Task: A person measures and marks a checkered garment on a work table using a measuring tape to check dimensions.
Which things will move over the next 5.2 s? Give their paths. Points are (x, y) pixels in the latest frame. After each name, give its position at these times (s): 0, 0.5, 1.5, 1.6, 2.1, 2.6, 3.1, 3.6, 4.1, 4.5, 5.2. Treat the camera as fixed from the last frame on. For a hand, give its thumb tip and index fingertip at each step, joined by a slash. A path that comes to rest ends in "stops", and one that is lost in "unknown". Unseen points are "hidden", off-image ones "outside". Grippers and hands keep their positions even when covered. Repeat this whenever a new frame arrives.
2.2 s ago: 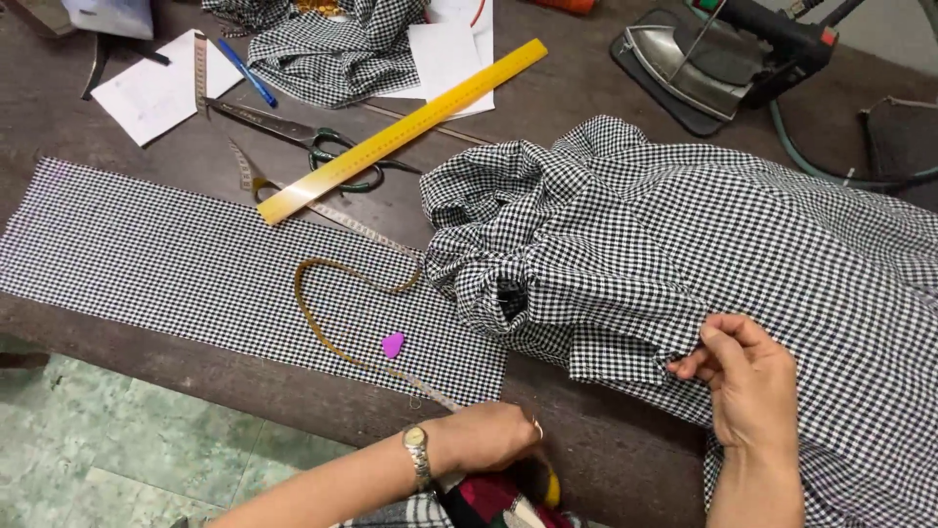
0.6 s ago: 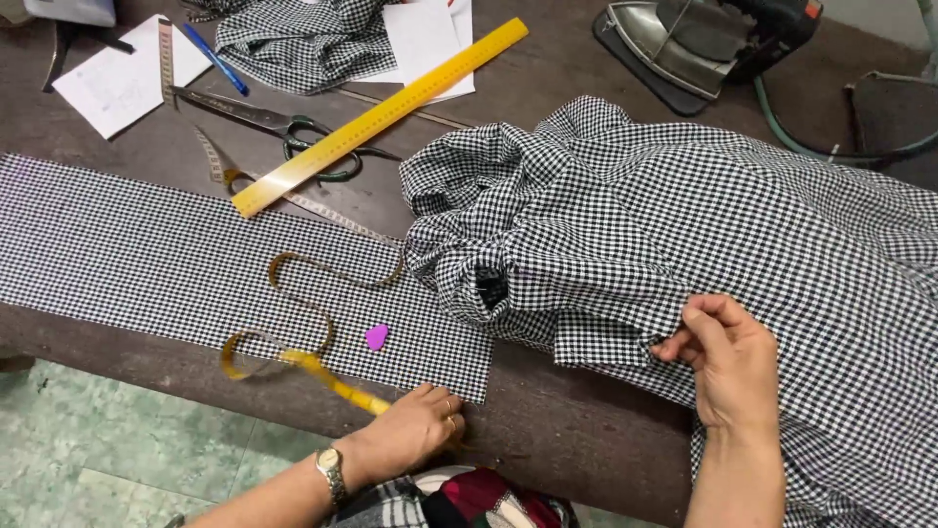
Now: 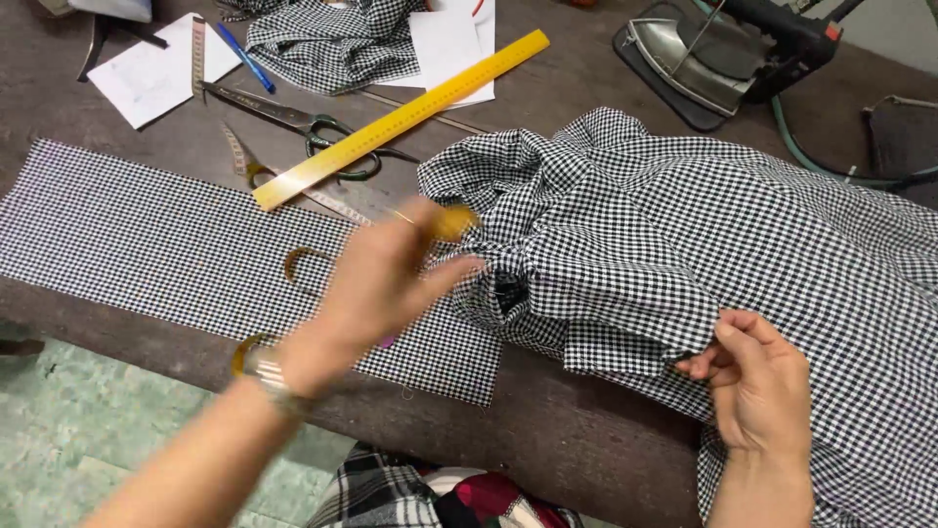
yellow and white measuring tape: (293, 260) (296, 250) (319, 246) (318, 246) (323, 247) (345, 242) (340, 244) (361, 244) (352, 245) (343, 244) (328, 249)
black and white checkered garment: (706, 252) (704, 247) (713, 250) (711, 249) (706, 254) (715, 258) (720, 262) (720, 265) (723, 265) (719, 262) (716, 262)
left hand: (481, 266)/(471, 225) (507, 263)/(509, 257) (502, 276)/(497, 274) (499, 275)/(496, 265) (475, 237)/(486, 240) (525, 250)/(554, 226) (626, 320)/(626, 333) (620, 276)/(654, 252) (666, 328)/(675, 316) (677, 331)/(668, 326) (691, 332)/(672, 332)
right hand: (718, 324)/(714, 319) (714, 322)/(709, 318) (699, 341)/(695, 334) (698, 342)/(694, 335) (698, 344)/(694, 337) (692, 339)/(688, 335) (689, 339)/(685, 333) (694, 343)/(688, 338) (695, 343)/(690, 336) (688, 341)/(683, 334) (695, 345)/(692, 340)

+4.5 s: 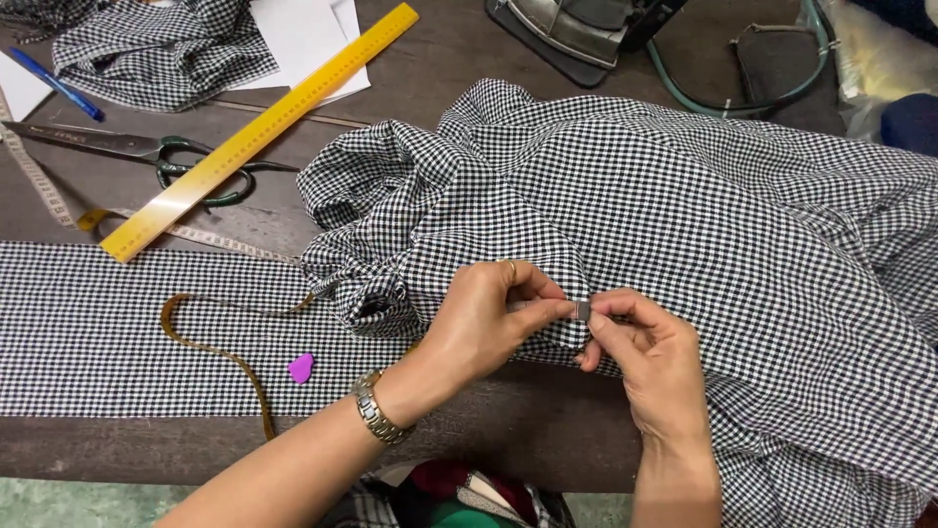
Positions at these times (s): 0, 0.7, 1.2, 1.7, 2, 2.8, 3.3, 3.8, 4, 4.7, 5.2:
yellow and white measuring tape: (171, 305) (165, 310) (152, 313) (142, 314) (147, 313) (150, 316) (149, 317) (157, 315) stops
black and white checkered garment: (605, 230) (603, 231) (593, 223) (587, 217) (582, 219) (588, 222) (588, 224) (589, 224) (590, 225) (592, 231) (595, 232)
left hand: (573, 313)/(565, 308) (587, 310)/(570, 314) (548, 303)/(533, 312) (403, 303)/(398, 292) (416, 310)/(409, 283) (427, 336)/(422, 316) (422, 364)/(418, 286) (420, 342)/(409, 319) (393, 336)/(409, 324) (398, 331)/(405, 319) (417, 328)/(401, 329)
right hand: (590, 316)/(585, 310) (598, 318)/(595, 314) (612, 307)/(611, 307) (618, 304)/(614, 305) (624, 306)/(619, 306) (625, 315)/(625, 313) (631, 318)/(629, 320) (631, 316)/(629, 316) (630, 317)/(628, 317) (627, 319)/(625, 319) (624, 322)/(623, 320)

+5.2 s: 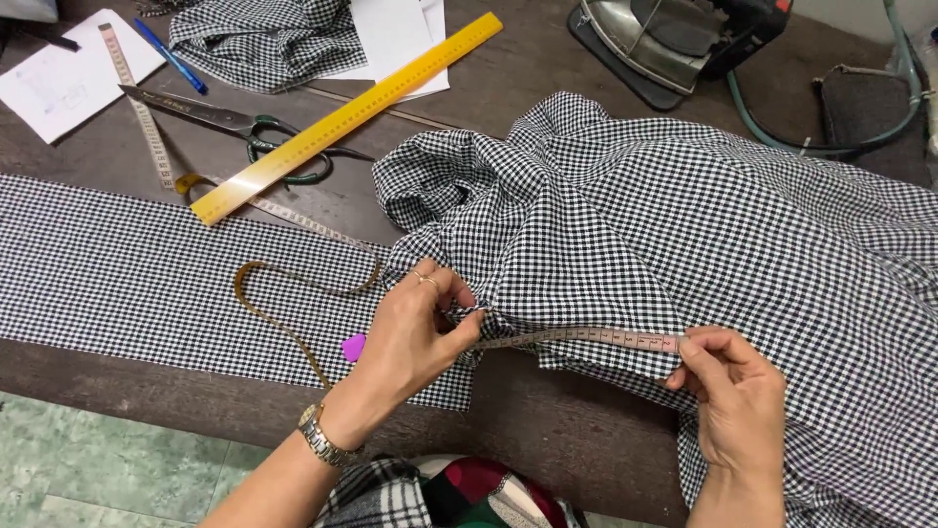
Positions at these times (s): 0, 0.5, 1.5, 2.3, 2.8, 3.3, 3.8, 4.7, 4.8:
yellow and white measuring tape: (245, 271) (245, 271) (244, 271) (277, 271) (271, 272) (247, 272) stops
black and white checkered garment: (668, 246) (669, 247) (668, 246) (705, 269) (709, 274) (679, 257) (672, 243) stops
left hand: (480, 317)/(464, 316) (479, 319)/(465, 316) (479, 320)/(467, 319) (468, 320)/(461, 316) (467, 318)/(460, 318) (473, 323)/(467, 329) (490, 352)/(473, 324) (502, 212)/(518, 160) (479, 189)/(504, 143)
right hand: (683, 341)/(682, 339) (685, 342)/(682, 340) (684, 342)/(679, 340) (670, 339)/(668, 344) (670, 343)/(668, 345) (677, 344)/(671, 343) (695, 339)/(687, 339) (712, 345)/(705, 346) (715, 346)/(709, 345)

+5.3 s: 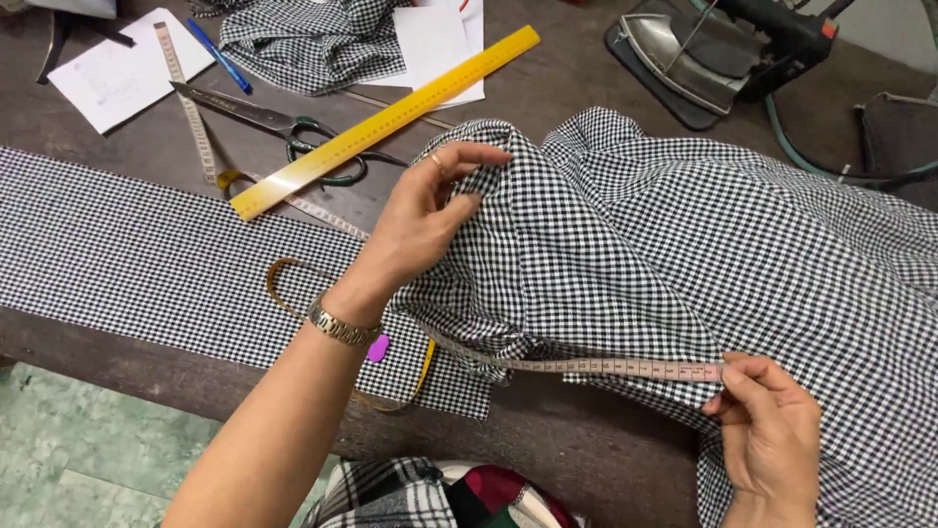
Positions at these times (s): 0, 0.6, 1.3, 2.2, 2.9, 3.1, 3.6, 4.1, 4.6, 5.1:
left hand: (471, 201)/(505, 159) (498, 230)/(494, 197) (513, 373)/(508, 370) (486, 347)/(503, 337) (484, 351)/(527, 346) (476, 346)/(527, 343) (542, 389)/(520, 342) (545, 377)/(527, 386) (527, 383)/(499, 397) (509, 379)/(498, 339)
right hand: (728, 367)/(722, 370) (726, 365)/(722, 368) (728, 371)/(727, 372) (725, 372)/(722, 371) (727, 373)/(724, 375) (726, 373)/(724, 375) (724, 373)/(720, 374) (725, 372)/(721, 373) (700, 379)/(699, 379) (691, 383)/(687, 387)

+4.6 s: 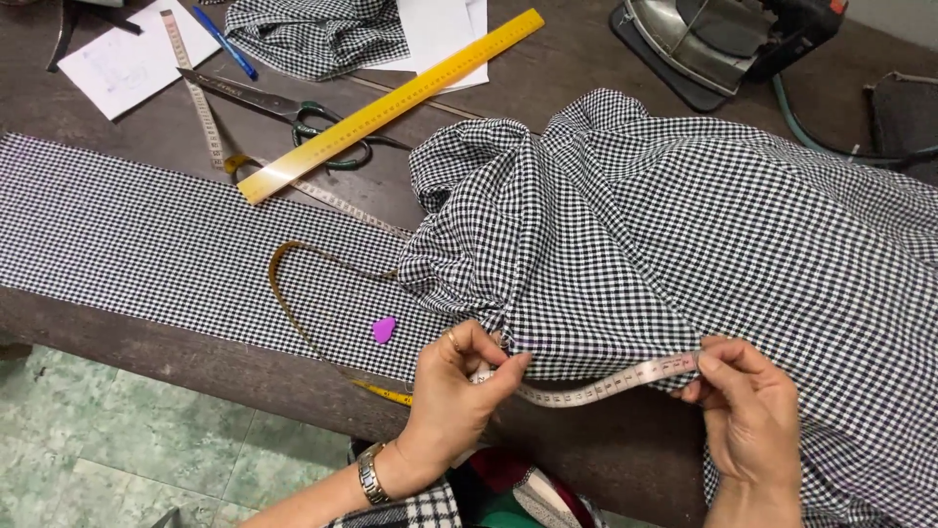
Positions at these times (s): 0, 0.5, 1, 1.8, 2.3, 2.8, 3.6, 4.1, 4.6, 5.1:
yellow and white measuring tape: (278, 255) (277, 256) (277, 254) (277, 256) (279, 255) (281, 255) (283, 256) (291, 255) stops
black and white checkered garment: (702, 248) (699, 247) (699, 246) (701, 249) (702, 249) (702, 251) (705, 252) (708, 263) (713, 269) (707, 259)
left hand: (527, 357)/(499, 370) (509, 353)/(498, 315) (510, 355)/(503, 319) (504, 349)/(496, 328) (506, 349)/(498, 328) (506, 350)/(500, 329) (505, 350)/(500, 329) (490, 319)/(484, 310) (486, 316)/(483, 301) (503, 359)/(493, 344)
right hand: (701, 356)/(701, 356) (692, 360)/(688, 363) (703, 359)/(699, 365) (703, 366)/(697, 367) (701, 365)/(697, 367) (702, 365)/(698, 370) (698, 367)/(692, 370) (658, 375)/(654, 370) (667, 366)/(660, 360) (729, 366)/(723, 365)

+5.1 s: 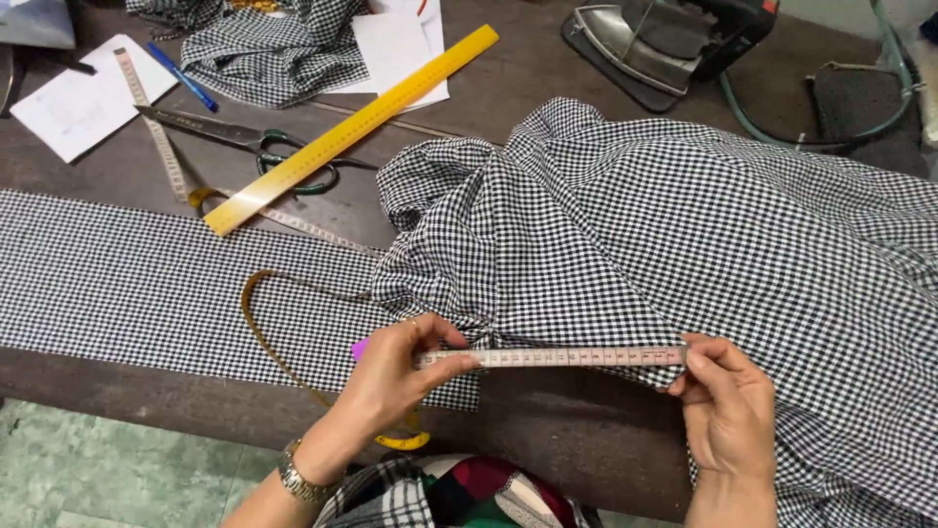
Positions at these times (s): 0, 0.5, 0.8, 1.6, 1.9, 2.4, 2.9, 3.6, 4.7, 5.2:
left hand: (473, 367)/(463, 353) (496, 370)/(490, 381) (498, 368)/(499, 366) (521, 340)/(482, 355) (501, 327)/(504, 356) (529, 367)/(502, 383) (508, 351)/(507, 363) (520, 347)/(517, 338) (500, 355)/(496, 350) (492, 354)/(483, 351)
right hand: (692, 353)/(686, 353) (693, 355)/(691, 353) (693, 355)/(692, 355) (691, 353)/(687, 355) (693, 355)/(688, 355) (694, 354)/(690, 356) (693, 356)/(689, 356) (690, 356)/(687, 358) (678, 361)/(678, 361) (670, 367)/(669, 369)

